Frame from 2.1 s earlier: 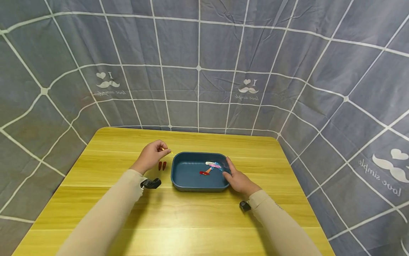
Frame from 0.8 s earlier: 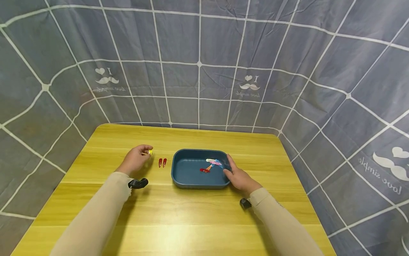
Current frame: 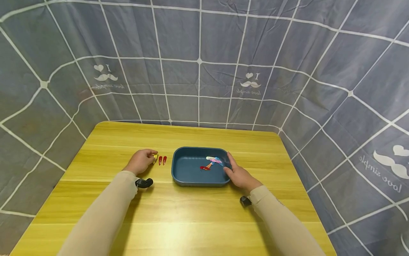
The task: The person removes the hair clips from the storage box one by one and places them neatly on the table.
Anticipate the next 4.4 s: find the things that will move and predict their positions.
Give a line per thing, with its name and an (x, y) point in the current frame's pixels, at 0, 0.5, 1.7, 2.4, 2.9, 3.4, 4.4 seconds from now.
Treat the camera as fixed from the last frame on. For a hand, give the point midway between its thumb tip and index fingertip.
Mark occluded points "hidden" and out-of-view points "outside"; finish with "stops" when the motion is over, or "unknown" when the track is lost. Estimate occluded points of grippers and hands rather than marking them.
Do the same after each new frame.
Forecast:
left hand: (154, 156) (155, 157) (154, 158) (156, 158) (155, 157) (163, 142) (202, 152)

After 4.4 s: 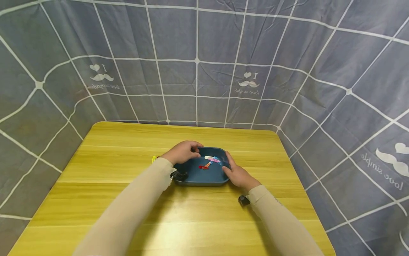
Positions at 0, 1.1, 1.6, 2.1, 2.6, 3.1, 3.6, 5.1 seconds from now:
red hair clip: (203, 168) (203, 168) (204, 167) (205, 167) (206, 167) (205, 166) (207, 165) (185, 152)
left hand: (199, 152) (204, 165) (204, 168) (204, 169) (204, 169) (204, 168) (202, 168) (179, 151)

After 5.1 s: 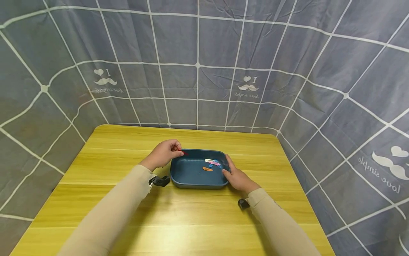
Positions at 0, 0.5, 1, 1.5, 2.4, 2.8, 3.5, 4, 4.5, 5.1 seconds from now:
red hair clip: (185, 154) (163, 149) (146, 154) (138, 154) (144, 156) (148, 157) (148, 159) (147, 159) hidden hidden
left hand: (179, 153) (159, 146) (144, 148) (138, 151) (144, 156) (148, 158) stops

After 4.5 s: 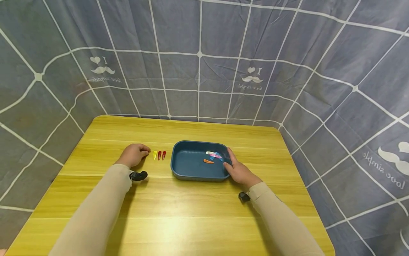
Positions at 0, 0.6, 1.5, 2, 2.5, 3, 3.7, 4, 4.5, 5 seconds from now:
left hand: (147, 152) (149, 152) (149, 153) (149, 154) (149, 153) (147, 145) (190, 138) (205, 147) (207, 156) (206, 163)

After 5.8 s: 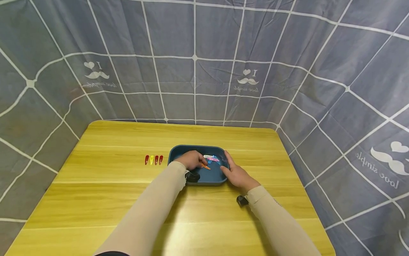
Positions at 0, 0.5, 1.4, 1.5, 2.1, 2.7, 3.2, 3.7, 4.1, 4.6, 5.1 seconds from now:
orange hair clip: (206, 166) (206, 167) (206, 165) (205, 164) (198, 158) (195, 150) (179, 147) (157, 140) (144, 146) (138, 151) (139, 153)
left hand: (203, 167) (203, 166) (201, 164) (200, 163) (196, 155) (190, 150) (176, 142) (157, 140) (144, 144) (137, 150) (138, 151)

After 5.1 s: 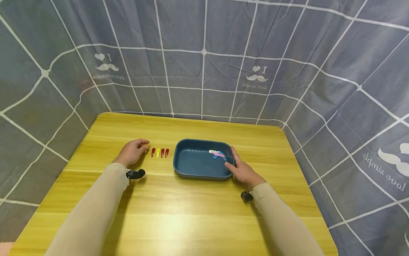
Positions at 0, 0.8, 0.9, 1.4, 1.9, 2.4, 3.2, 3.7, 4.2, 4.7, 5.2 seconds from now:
left hand: (146, 145) (145, 145) (145, 145) (148, 148) (148, 149) (148, 150) (146, 145) (159, 133) (182, 135) (194, 139) (202, 142)

